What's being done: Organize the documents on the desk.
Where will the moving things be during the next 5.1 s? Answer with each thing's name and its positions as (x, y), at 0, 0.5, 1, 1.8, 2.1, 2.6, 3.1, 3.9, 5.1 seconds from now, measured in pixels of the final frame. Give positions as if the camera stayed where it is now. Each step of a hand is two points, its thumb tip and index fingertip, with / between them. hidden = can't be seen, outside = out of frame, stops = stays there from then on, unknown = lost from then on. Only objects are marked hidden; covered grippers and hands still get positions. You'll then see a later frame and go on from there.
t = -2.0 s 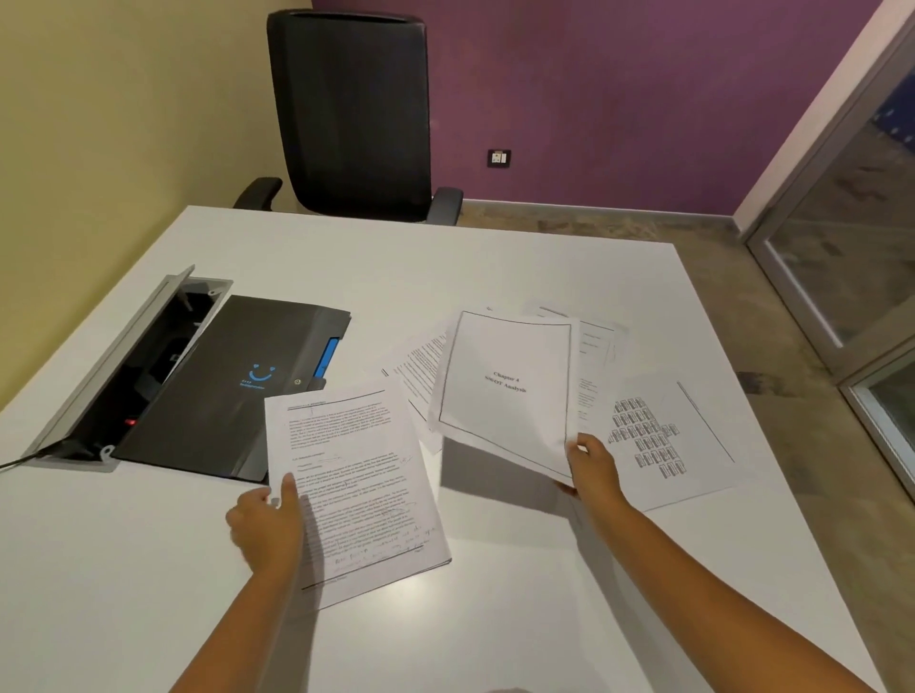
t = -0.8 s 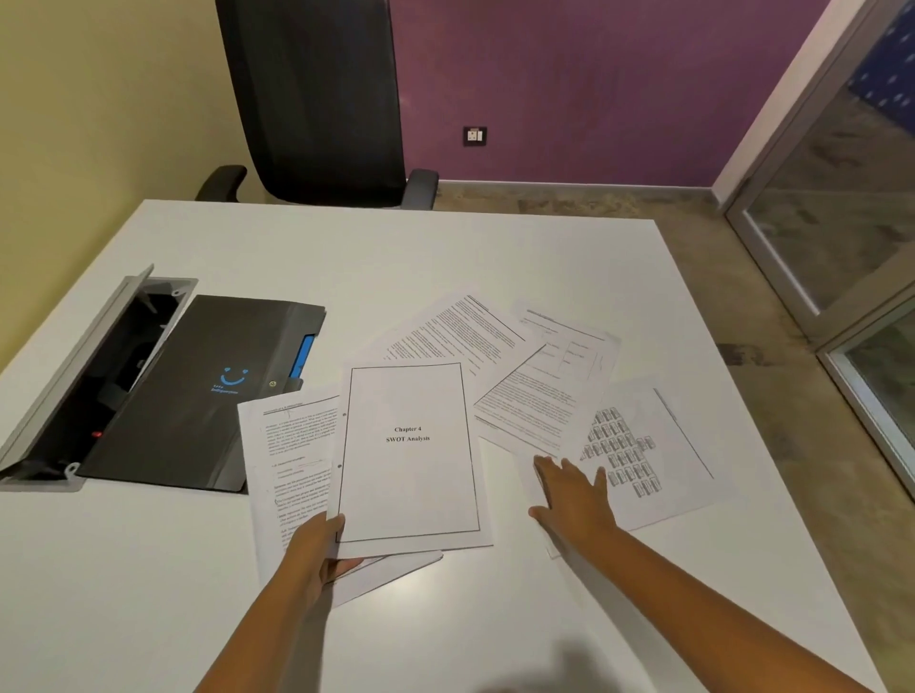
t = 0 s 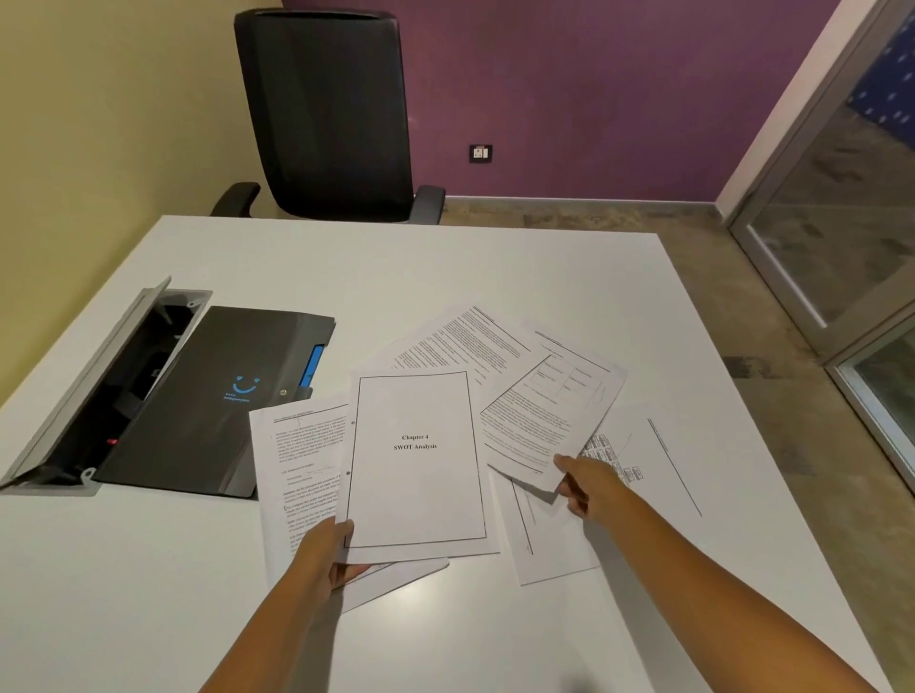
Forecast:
stack of printed papers: (309, 486) (309, 486) (309, 486) (309, 486) (309, 486) (309, 486) (309, 486) (309, 486) (360, 499)
chapter title page: (417, 460) (418, 460) (418, 460) (450, 540) (359, 473) (424, 316) hidden hidden hidden
printed sheet with table: (549, 407) (553, 373) (544, 363) (421, 424) (432, 471) (435, 453) (468, 418) (502, 422) (372, 486)
left hand: (357, 533)/(359, 530) (356, 532)/(358, 530) (358, 527)/(357, 528) (359, 520)/(362, 522) (354, 506)/(361, 507) (377, 501)/(385, 488) (425, 460)/(414, 434) (442, 460)/(432, 434) (291, 515)/(261, 515)
right hand: (552, 463)/(557, 473) (603, 395)/(603, 388) (598, 375)/(597, 369) (519, 409)/(514, 400) (517, 487)/(517, 476) (518, 472)/(522, 454) (530, 419)/(538, 395) (544, 436)/(552, 421) (454, 505)/(439, 463)

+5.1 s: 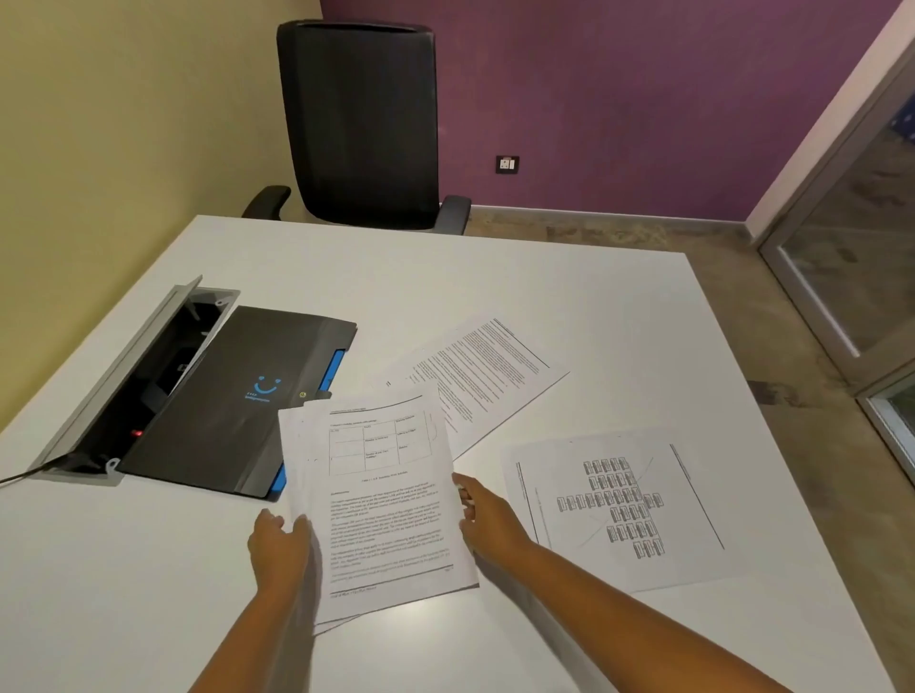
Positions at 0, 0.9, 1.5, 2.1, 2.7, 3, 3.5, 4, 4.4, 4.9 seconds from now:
stack of printed papers: (375, 512) (448, 445) (433, 471) (411, 515) (416, 575) stops
printed sheet with table: (386, 497) (437, 438) (426, 461) (406, 510) (417, 583) stops
printed sheet with chart diagram: (618, 507) (618, 507) (618, 507) (626, 511) (526, 468) (458, 457) (415, 430) (415, 437) (434, 460) (460, 501)
printed text sheet: (472, 379) (472, 379) (472, 379) (472, 379) (472, 379) (472, 379) (485, 339) (532, 373) (595, 470) (623, 505)
left hand: (304, 519)/(274, 517) (402, 484)/(388, 437) (384, 501)/(379, 491) (368, 519)/(362, 522) (356, 468)/(388, 491) (381, 506)/(379, 503) (355, 512)/(355, 514) (354, 515)/(355, 513) (367, 518)/(369, 511) (381, 533)/(382, 527)
right hand: (465, 521)/(453, 476) (487, 468)/(491, 443) (482, 501)/(490, 464) (518, 588)/(551, 504) (513, 529)/(477, 491) (467, 543)/(442, 491) (514, 457)/(490, 412) (552, 475)/(546, 431) (558, 539)/(595, 476) (598, 556)/(583, 514)

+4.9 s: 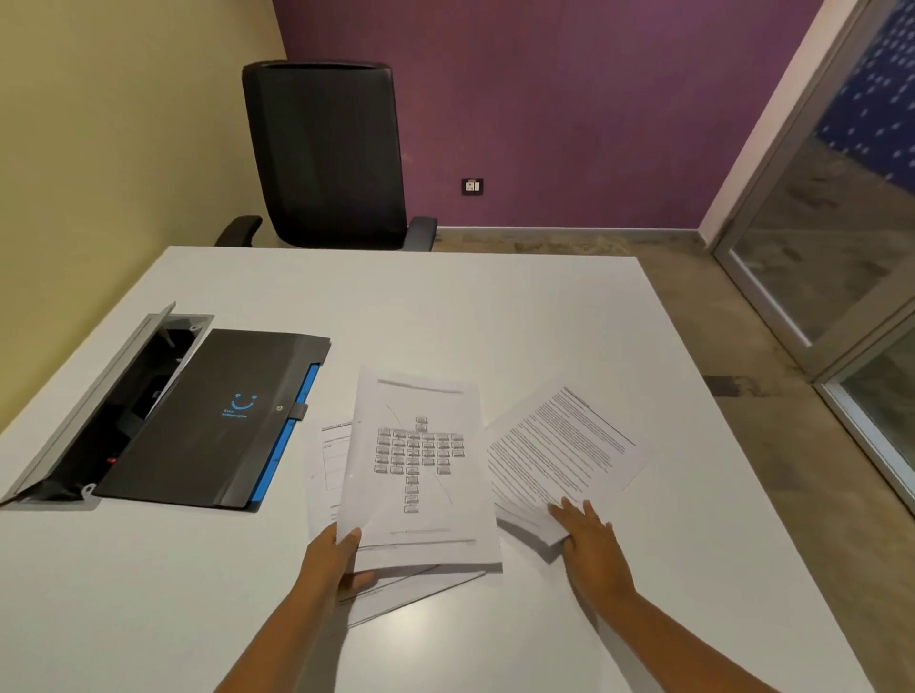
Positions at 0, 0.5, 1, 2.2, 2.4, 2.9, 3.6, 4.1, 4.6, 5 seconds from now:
stack of printed papers: (393, 589) (393, 589) (393, 589) (393, 589) (393, 589) (393, 589) (389, 505) (431, 433) (444, 427) (447, 427)
printed sheet with chart diagram: (419, 466) (416, 491) (362, 490) hidden hidden hidden hidden hidden hidden hidden
printed text sheet: (558, 454) (503, 423) (432, 482) (460, 447) (465, 425) (395, 447) (386, 496) (431, 432) (444, 427) (447, 426)
left hand: (360, 531)/(362, 527) (355, 557)/(362, 551) (356, 525)/(358, 539) (415, 463)/(408, 440) (417, 457)/(409, 435) (358, 503)/(352, 500) (350, 528)/(345, 530) (376, 488)/(377, 475) (407, 443)/(399, 413) (413, 455)/(404, 427)
right hand: (569, 536)/(552, 499) (563, 507)/(526, 459) (468, 537)/(472, 486) (497, 458)/(504, 439) (488, 452)/(498, 434) (478, 479)/(478, 452) (457, 542)/(465, 488) (483, 467)/(478, 449) (482, 430)/(488, 403) (485, 455)/(488, 431)

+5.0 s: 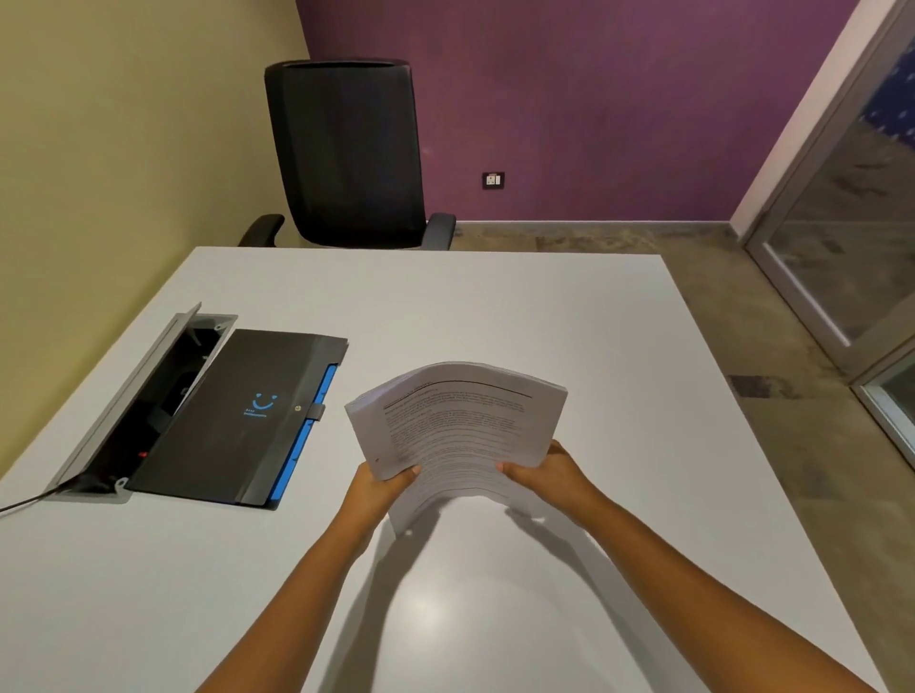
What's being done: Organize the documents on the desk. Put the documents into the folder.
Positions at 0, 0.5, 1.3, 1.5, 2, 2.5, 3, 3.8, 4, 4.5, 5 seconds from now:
printed text sheet: (457, 436) (460, 457) (465, 447) stops
black and blue smiley folder: (243, 414) (243, 414) (243, 414) (243, 414) (243, 414) (240, 412) (250, 419) (309, 451) (308, 449) (295, 443) (288, 446)
left hand: (424, 463)/(415, 434) (408, 478)/(407, 463) (391, 489)/(407, 485) (392, 489)/(396, 484) (322, 474)/(327, 459) (285, 463)/(261, 443) (302, 479)/(277, 440) (266, 488)/(230, 466) (271, 481)/(238, 468) (291, 435)/(276, 421) (310, 443)/(301, 417)
right hand: (496, 463)/(500, 438) (502, 495)/(509, 484) (504, 490)/(518, 477) (507, 484)/(525, 471) (534, 491)/(554, 481) (450, 479)/(449, 455) (439, 498)/(435, 476) (360, 521)/(366, 512) (349, 506)/(352, 512) (323, 489)/(341, 456) (281, 496)/(286, 478)

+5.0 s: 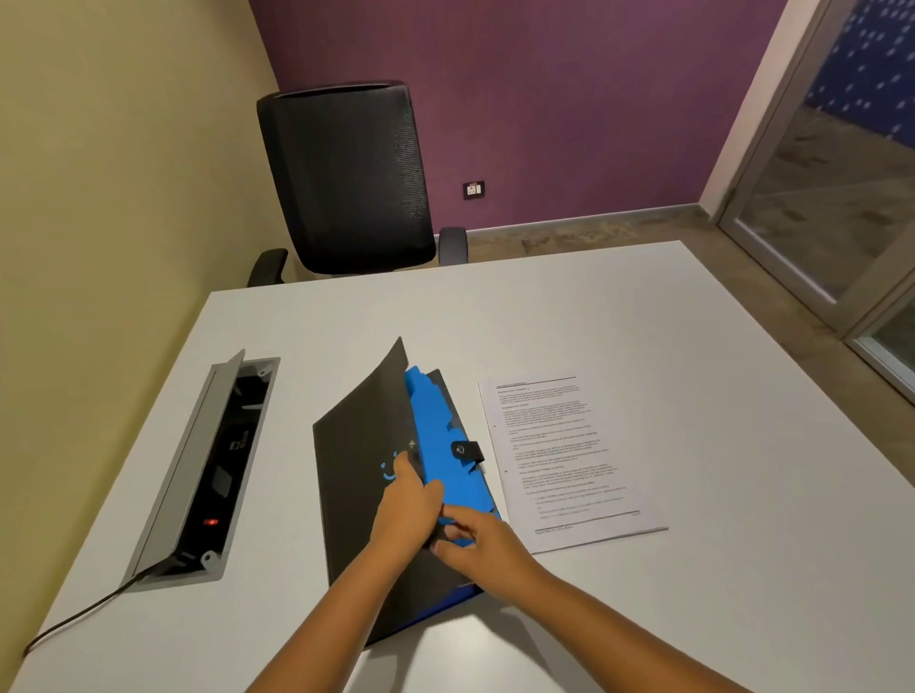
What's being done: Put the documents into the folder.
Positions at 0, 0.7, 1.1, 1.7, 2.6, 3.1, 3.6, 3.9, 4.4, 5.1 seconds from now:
stack of printed papers: (563, 457) (563, 457) (560, 454) (561, 453) (587, 425) (544, 431) (512, 451) (514, 464) (508, 457) (540, 453)
printed text sheet: (563, 457) (563, 457) (560, 454) (561, 453) (587, 425) (544, 431) (512, 451) (514, 464) hidden hidden
black and blue smiley folder: (397, 486) (430, 494) (429, 497) (428, 499) (430, 489) (445, 503) (458, 502) (474, 498) (500, 487) (525, 499)
left hand: (432, 478)/(408, 452) (469, 489)/(445, 474) (483, 501)/(460, 485) (488, 506)/(463, 490) (483, 480)/(459, 468) (500, 491)/(472, 475) (516, 490)/(487, 476) (516, 488)/(491, 476) (525, 473)/(503, 454) (555, 499)/(534, 480)
right hand: (428, 539)/(422, 519) (651, 512)/(667, 506) (631, 491)/(652, 515) (607, 483)/(608, 486) (667, 488)/(650, 450) (622, 471)/(600, 429) (516, 520)/(519, 485) (532, 458)/(533, 479) (513, 472)/(509, 471) (534, 469)/(536, 454)

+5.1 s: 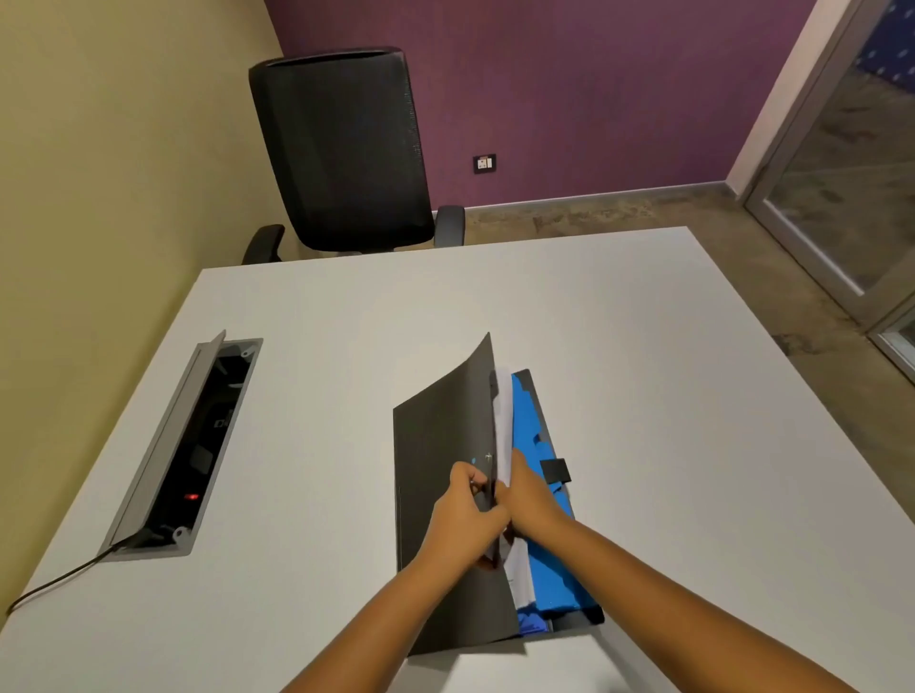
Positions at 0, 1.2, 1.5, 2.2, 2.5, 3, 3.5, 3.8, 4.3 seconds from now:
black and blue smiley folder: (475, 500) (467, 520) (467, 522) (474, 518) (475, 516) (472, 518) (474, 519) (472, 519) (445, 494)
left hand: (502, 503)/(483, 482) (398, 539)/(386, 544) (403, 534)/(392, 530) (400, 542)/(397, 543) (399, 543)/(402, 545) (397, 540)/(400, 536) (400, 543)/(385, 530) (389, 560)/(377, 575) (375, 512)/(374, 523)
right hand: (491, 468)/(498, 452) (541, 520)/(523, 524) (546, 522)/(528, 534) (548, 483)/(544, 469) (559, 478)/(554, 462) (546, 512)/(523, 470) (548, 520)/(524, 474) (551, 520)/(548, 477) (515, 507)/(524, 500)

